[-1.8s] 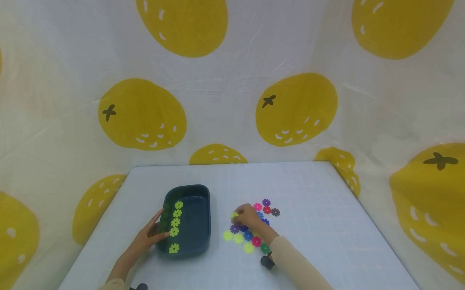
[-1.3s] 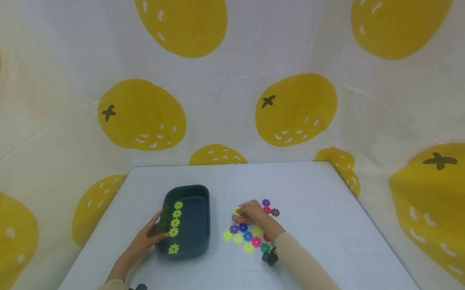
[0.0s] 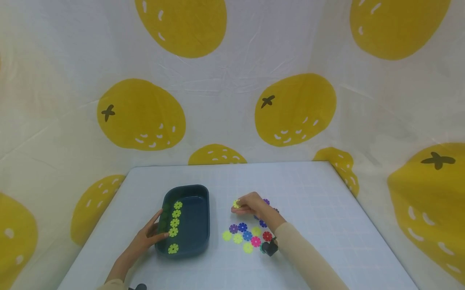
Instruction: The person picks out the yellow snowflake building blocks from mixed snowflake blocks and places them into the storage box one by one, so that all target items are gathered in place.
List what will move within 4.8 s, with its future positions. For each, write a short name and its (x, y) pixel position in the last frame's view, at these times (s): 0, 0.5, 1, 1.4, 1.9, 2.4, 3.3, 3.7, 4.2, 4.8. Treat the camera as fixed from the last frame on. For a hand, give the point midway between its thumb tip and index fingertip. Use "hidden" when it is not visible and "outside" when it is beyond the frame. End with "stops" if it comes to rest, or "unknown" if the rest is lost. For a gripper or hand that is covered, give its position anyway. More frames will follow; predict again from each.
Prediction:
yellow snowflake block: (237, 204) (233, 201) (225, 198) (217, 196) (209, 195) (204, 196) (194, 198) stops
right hand: (236, 204) (232, 201) (224, 198) (215, 195) (206, 195) (201, 197) (191, 197) (188, 197) (191, 195) (195, 196)

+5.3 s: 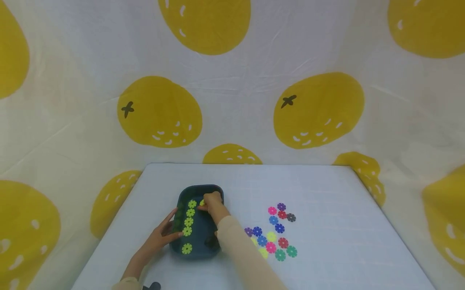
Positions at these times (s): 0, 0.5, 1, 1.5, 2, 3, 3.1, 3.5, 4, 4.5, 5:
right hand: (210, 199) (210, 200) (212, 196) (215, 189) (238, 206) (239, 244) stops

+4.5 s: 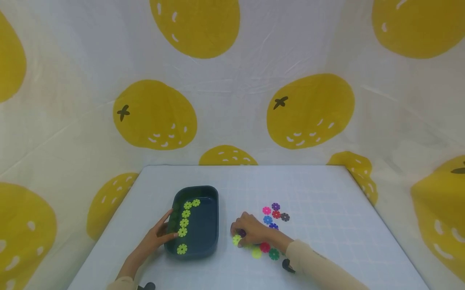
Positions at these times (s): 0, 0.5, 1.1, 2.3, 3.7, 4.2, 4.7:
yellow snowflake block: (237, 240) (236, 240) (237, 223) (240, 214) (215, 201) (207, 199) (200, 200)
right hand: (233, 244) (232, 245) (234, 227) (239, 215) (214, 201) (206, 200) (197, 200)

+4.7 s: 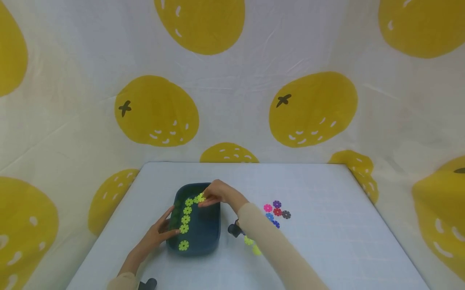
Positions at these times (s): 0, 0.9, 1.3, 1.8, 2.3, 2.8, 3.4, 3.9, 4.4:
yellow snowflake block: (202, 197) (194, 200) (197, 205) (198, 209) stops
right hand: (199, 197) (193, 200) (200, 202) (202, 202) (204, 199) (202, 200) (233, 206) (255, 226) (268, 233)

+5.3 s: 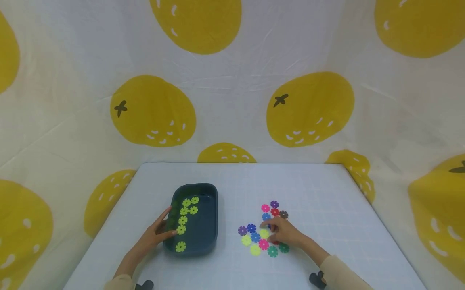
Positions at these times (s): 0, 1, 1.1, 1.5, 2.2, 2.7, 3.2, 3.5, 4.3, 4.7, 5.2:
yellow snowflake block: (264, 233) (268, 234) (267, 234) (267, 230) (266, 222) (266, 221) (261, 220) (256, 219) (235, 212) (225, 208) (207, 206)
right hand: (263, 236) (265, 237) (264, 237) (263, 235) (265, 222) (266, 220) (260, 219) (255, 217) (234, 210) (224, 207) (206, 205)

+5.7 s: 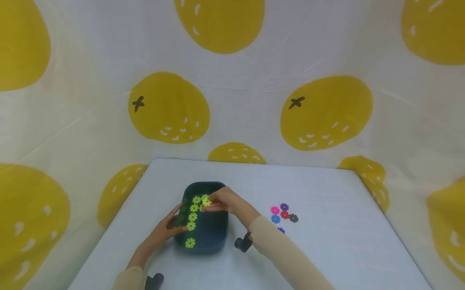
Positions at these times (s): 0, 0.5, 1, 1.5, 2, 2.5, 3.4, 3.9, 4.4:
yellow snowflake block: (206, 201) (201, 200) (203, 207) (204, 214) stops
right hand: (205, 200) (199, 199) (202, 206) (205, 213) (211, 206) (217, 199) (256, 245) stops

